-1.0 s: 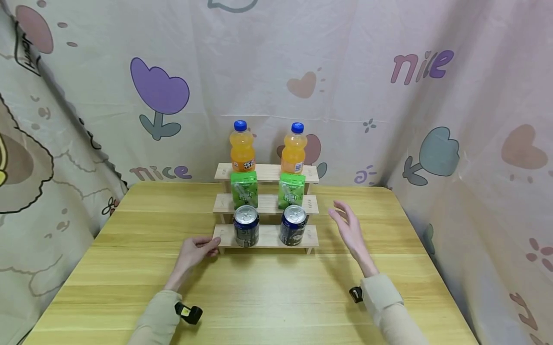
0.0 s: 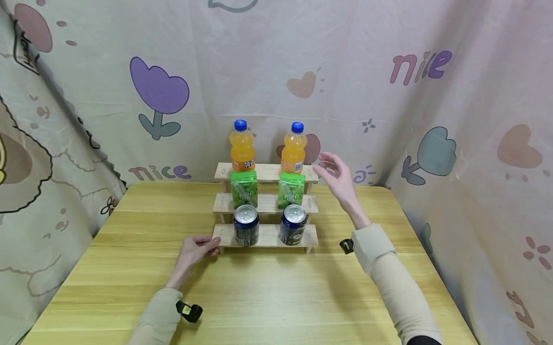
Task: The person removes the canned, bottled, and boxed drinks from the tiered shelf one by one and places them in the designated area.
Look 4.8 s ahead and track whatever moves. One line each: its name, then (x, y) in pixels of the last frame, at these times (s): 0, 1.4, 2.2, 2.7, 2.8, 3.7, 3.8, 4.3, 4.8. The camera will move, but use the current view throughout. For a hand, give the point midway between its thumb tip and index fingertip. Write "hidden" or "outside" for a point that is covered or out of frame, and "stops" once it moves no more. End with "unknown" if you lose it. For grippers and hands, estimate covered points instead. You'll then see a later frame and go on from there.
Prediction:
orange soda bottle with blue cap: (294, 150) (293, 151) (294, 151) (295, 151) (296, 151) (324, 152) (329, 154) (349, 162) (358, 176)
right hand: (314, 160) (290, 129) (287, 130) (290, 129) (291, 128) (322, 129) (327, 131) (350, 142) (359, 159)

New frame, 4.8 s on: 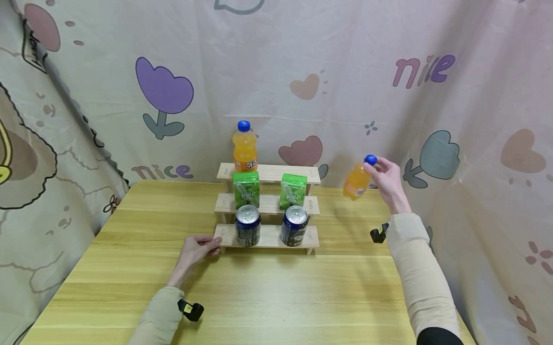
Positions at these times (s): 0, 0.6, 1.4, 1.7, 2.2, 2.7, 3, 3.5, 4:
orange soda bottle with blue cap: (359, 178) (361, 191) (364, 203) stops
right hand: (361, 161) (363, 176) (365, 188) (366, 188) (366, 188) (366, 189) (366, 189) (368, 179) (362, 160)

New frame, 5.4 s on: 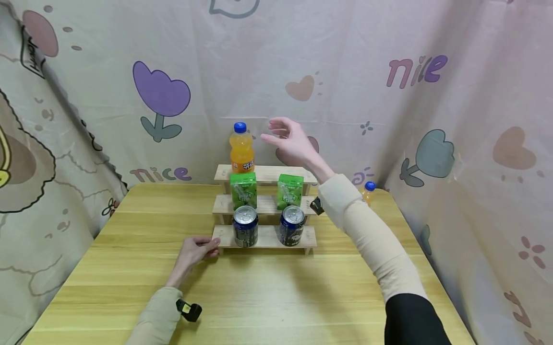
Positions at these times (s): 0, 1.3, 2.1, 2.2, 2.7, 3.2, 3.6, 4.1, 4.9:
orange soda bottle with blue cap: (242, 150) (242, 151) (244, 150) (244, 149) (252, 143) (272, 139) (299, 141) (322, 149) (341, 169)
right hand: (260, 127) (229, 130) (231, 130) (233, 128) (243, 118) (268, 113) (294, 115) (321, 124) (343, 149)

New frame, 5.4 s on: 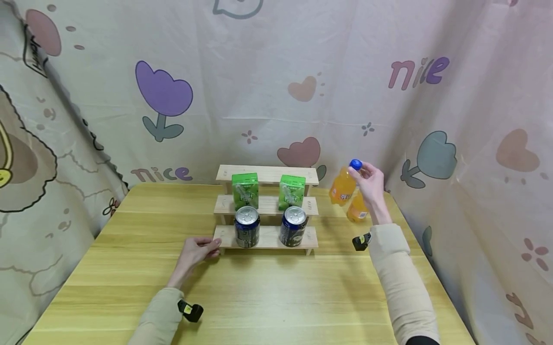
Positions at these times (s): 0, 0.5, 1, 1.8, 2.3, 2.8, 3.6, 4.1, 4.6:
orange soda bottle with blue cap: (345, 184) (344, 194) (341, 200) stops
right hand: (348, 165) (347, 177) (344, 183) (343, 186) (343, 185) (344, 185) (346, 184) (343, 177) (321, 178)

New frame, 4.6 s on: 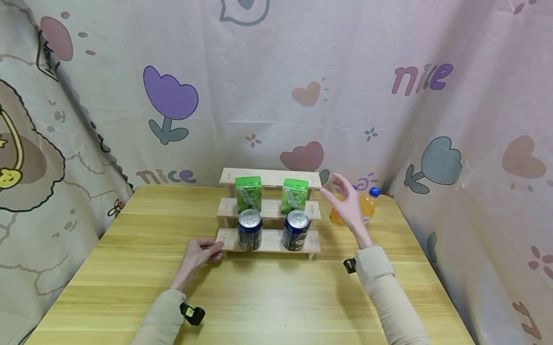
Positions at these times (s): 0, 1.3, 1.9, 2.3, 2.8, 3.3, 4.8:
green drink carton: (294, 196) (294, 196) (294, 195) (294, 196) (298, 194) (307, 194) (363, 216)
right hand: (324, 182) (295, 190) (294, 189) (295, 189) (300, 187) (311, 186) (370, 211)

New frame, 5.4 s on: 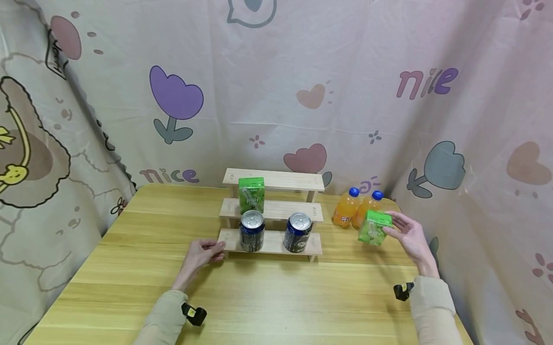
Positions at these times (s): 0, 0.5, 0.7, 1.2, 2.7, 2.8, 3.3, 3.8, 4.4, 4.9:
right hand: (380, 222) (381, 223) (380, 224) (378, 225) (383, 224) (384, 224) (384, 223) (389, 216) (390, 197) (370, 178)

